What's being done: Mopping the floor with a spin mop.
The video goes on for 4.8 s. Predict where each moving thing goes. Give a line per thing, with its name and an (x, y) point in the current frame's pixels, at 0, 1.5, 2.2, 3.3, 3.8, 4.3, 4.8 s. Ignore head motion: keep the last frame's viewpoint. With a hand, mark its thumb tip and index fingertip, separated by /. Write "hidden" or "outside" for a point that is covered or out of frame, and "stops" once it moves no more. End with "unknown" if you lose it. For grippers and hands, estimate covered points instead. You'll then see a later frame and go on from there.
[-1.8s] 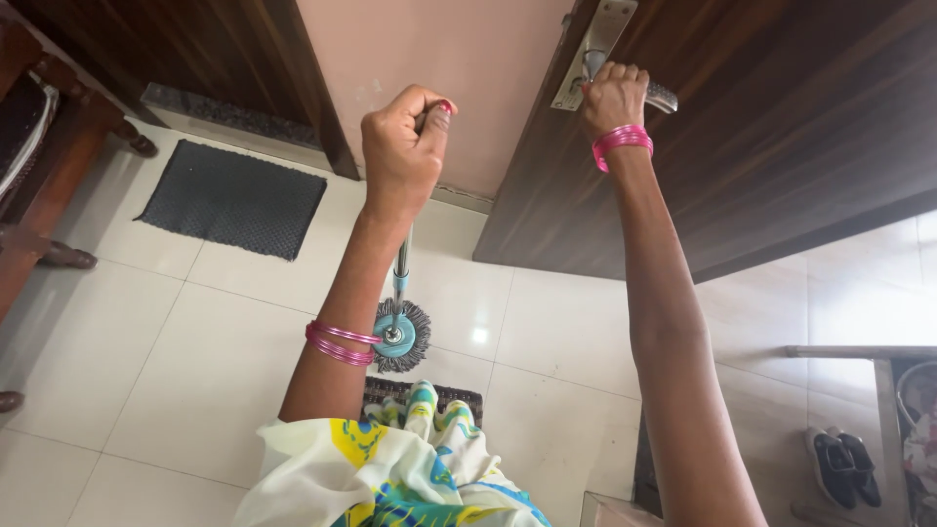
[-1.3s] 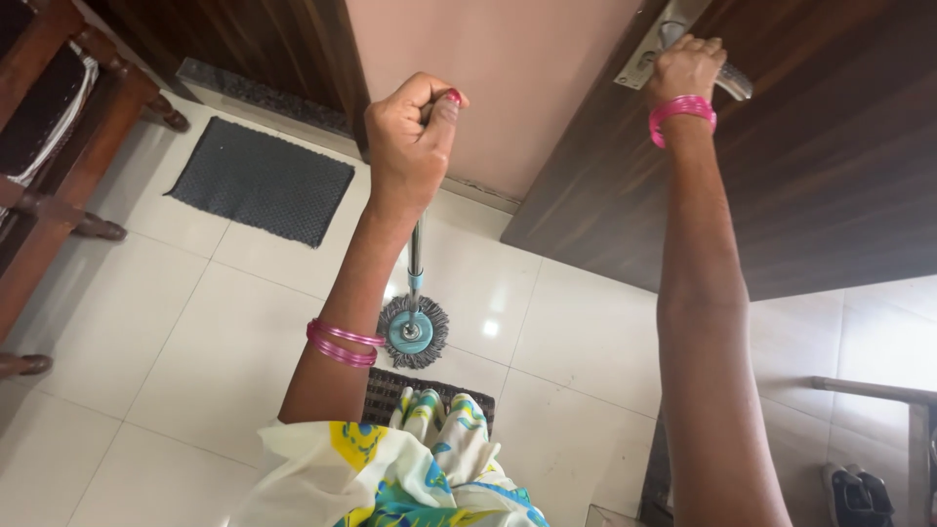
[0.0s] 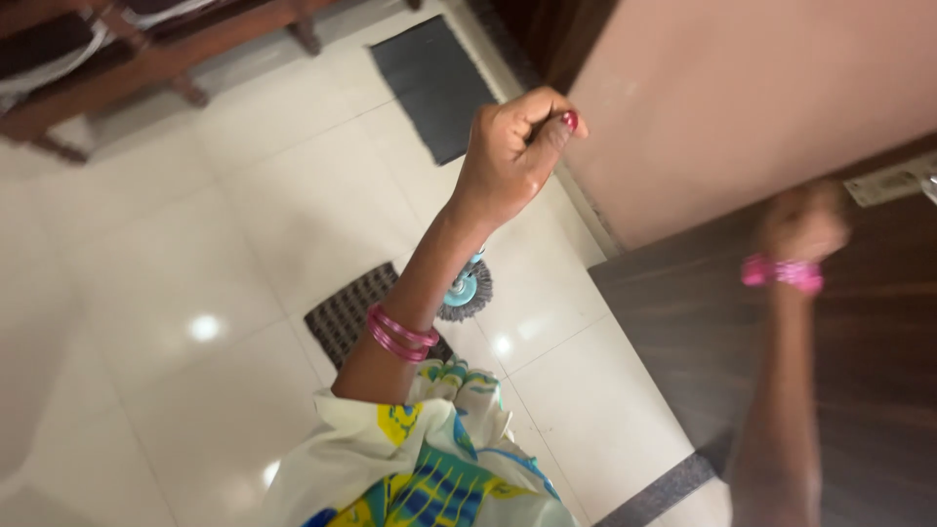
spin mop with turquoise head: (463, 287) (185, 323) (310, 371) (283, 266) (61, 367) outside outside
left hand: (572, 111)/(579, 126) (84, 496)/(109, 479) outside (210, 425)/(224, 414) outside/(163, 523) outside outside
right hand: (800, 197)/(810, 186) (243, 357)/(237, 368) (346, 397)/(344, 395) (312, 326)/(300, 320) (230, 398)/(212, 411) outside outside

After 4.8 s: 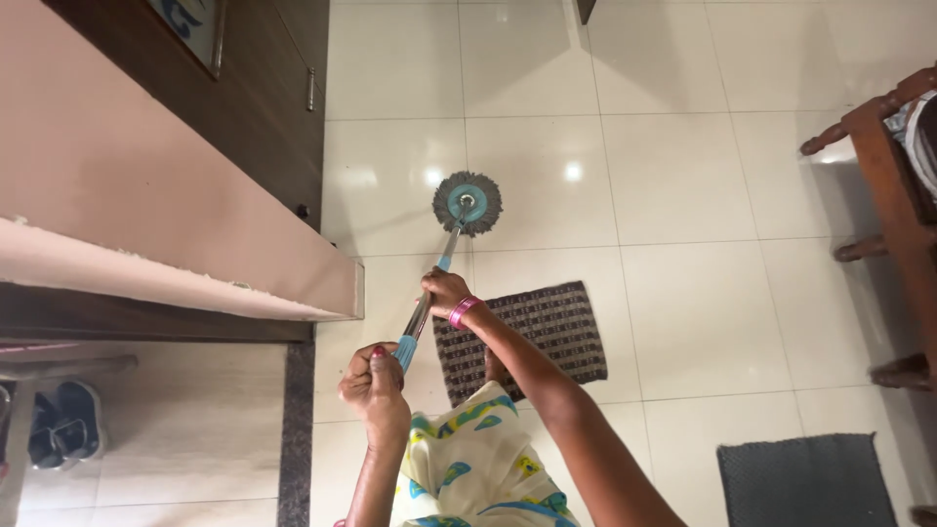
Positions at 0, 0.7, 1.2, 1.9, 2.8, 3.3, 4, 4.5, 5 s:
spin mop with turquoise head: (467, 203) (634, 190) (740, 337) (635, 244) (413, 272) (585, 313) outside (727, 419) (584, 204)
left hand: (379, 350)/(393, 350) (532, 270)/(541, 274) (650, 268)/(648, 278) (488, 266)/(500, 274) (185, 371)/(198, 377) (422, 339)/(429, 347) (616, 464)/(610, 470) (582, 399)/(585, 408) (434, 319)/(446, 318)
right hand: (417, 301)/(429, 294) (561, 270)/(566, 271) (642, 329)/(645, 330) (535, 288)/(539, 292) (355, 326)/(356, 328) (491, 343)/(496, 346) (585, 471)/(586, 476) (595, 418)/(607, 404) (499, 293)/(501, 292)

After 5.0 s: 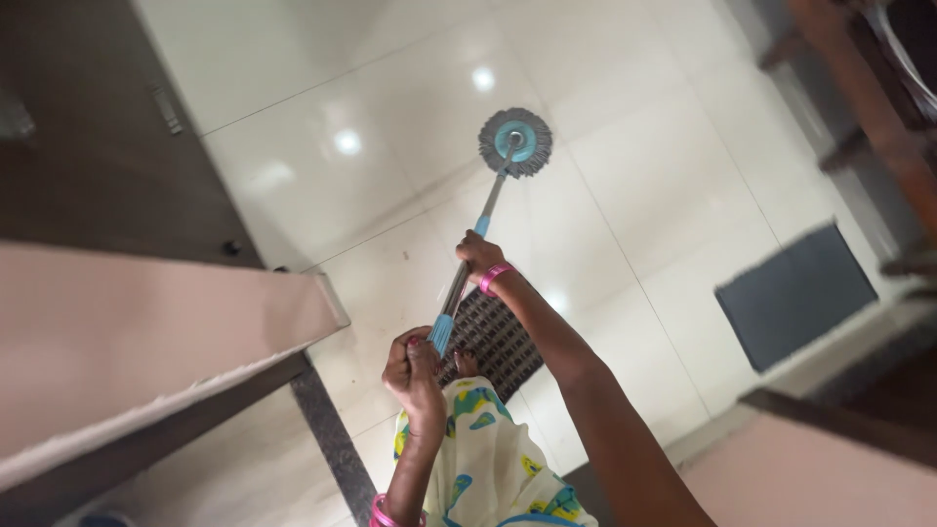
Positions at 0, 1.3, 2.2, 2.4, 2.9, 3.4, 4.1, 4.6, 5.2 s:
spin mop with turquoise head: (515, 142) (275, 472) (616, 409) (645, 488) outside outside outside (744, 520) outside
left hand: (416, 341)/(428, 333) outside (495, 504)/(502, 510) outside outside outside outside outside outside
right hand: (466, 262)/(468, 261) (305, 480)/(307, 486) (543, 417)/(542, 412) (559, 463)/(558, 458) outside outside (606, 511)/(609, 503) (606, 498)/(614, 491) outside

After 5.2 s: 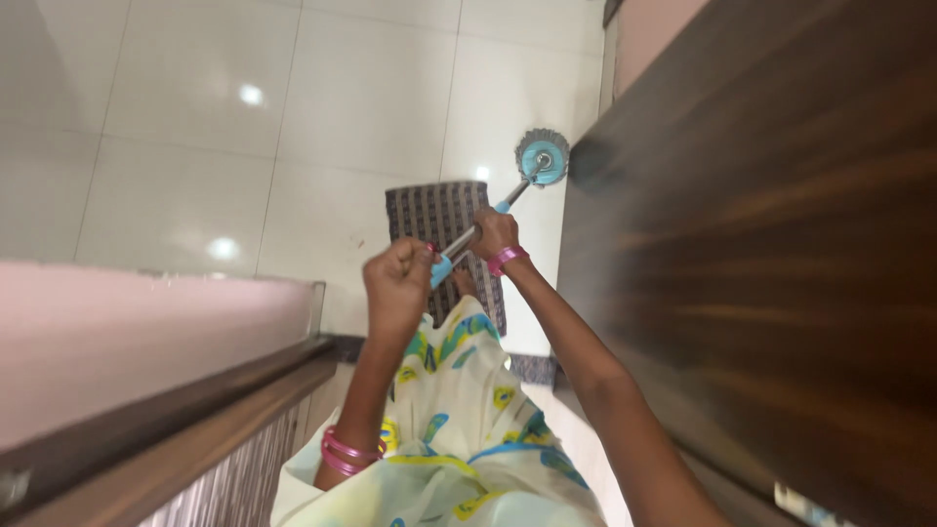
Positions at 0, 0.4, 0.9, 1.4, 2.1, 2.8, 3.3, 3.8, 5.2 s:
spin mop with turquoise head: (542, 160) (531, 298) (512, 209) (423, 71) (283, 279) (306, 421) (330, 298) (477, 271) (537, 408)
left hand: (427, 250)/(437, 259) (375, 361)/(385, 382) (432, 326)/(440, 338) (359, 241)/(373, 240) (349, 523)/(358, 505) outside (370, 509)/(384, 504) (432, 447)/(444, 445) outside
right hand: (474, 232)/(475, 229) (453, 311)/(456, 316) (474, 263)/(476, 263) (420, 202)/(414, 194) (360, 367)/(355, 368) (381, 460)/(380, 461) (396, 367)/(390, 366) (473, 344)/(467, 334) (519, 435)/(517, 435)

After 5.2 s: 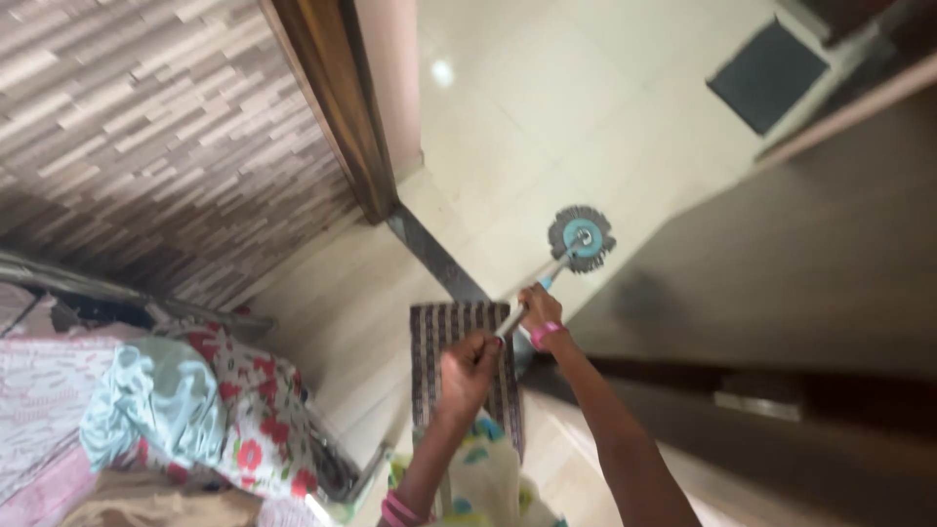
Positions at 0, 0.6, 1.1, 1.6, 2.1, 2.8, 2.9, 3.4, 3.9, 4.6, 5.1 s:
spin mop with turquoise head: (581, 239) (488, 107) (420, 181) (348, 391) (330, 431) (351, 359) (368, 345) (421, 247) (549, 240) (507, 431) (426, 521)
left hand: (496, 344)/(500, 347) (460, 267)/(466, 269) (416, 364)/(427, 365) outside outside outside outside (367, 451)/(378, 450) (456, 399)/(465, 402) outside outside
right hand: (522, 303)/(521, 300) (474, 220)/(475, 217) (436, 289)/(439, 290) (354, 474)/(361, 472) (349, 494)/(357, 496) (325, 470)/(334, 465) (334, 457)/(341, 454) (427, 353)/(426, 350) (510, 344)/(510, 337) (422, 485)/(428, 481) outside

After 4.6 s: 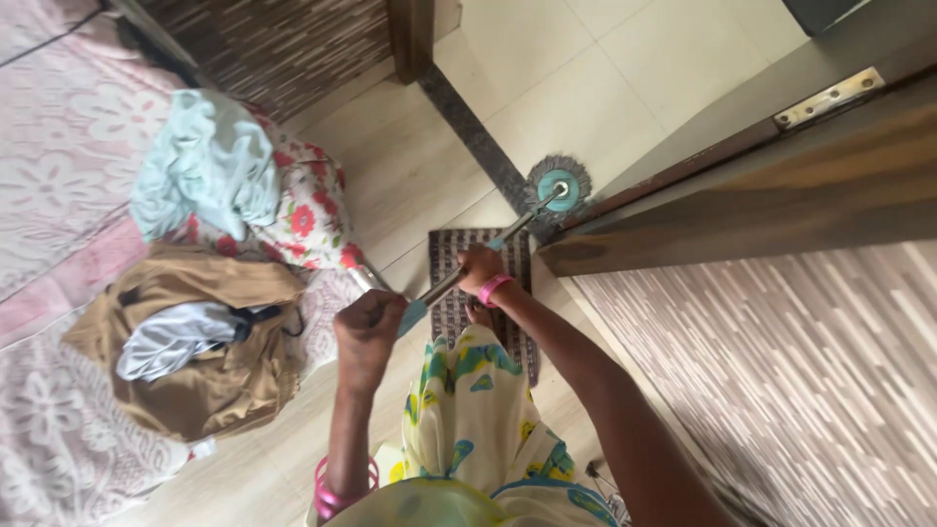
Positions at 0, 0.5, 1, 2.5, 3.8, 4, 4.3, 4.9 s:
spin mop with turquoise head: (558, 189) (482, 244) (498, 277) outside (432, 208) (459, 182) (551, 80) (564, 28)
left hand: (398, 297)/(404, 298) (298, 384)/(310, 393) (317, 392)/(327, 400) (535, 130)/(542, 137) (378, 431)/(404, 429) (396, 398)/(429, 400) (462, 265)/(488, 273) (450, 168)/(469, 174)
right hand: (459, 272)/(465, 268) (400, 303)/(413, 308) (424, 320)/(432, 324) (522, 101)/(526, 87) (419, 289)/(428, 290) (445, 263)/(449, 261) (508, 197)/(506, 192) (504, 160)/(504, 158)

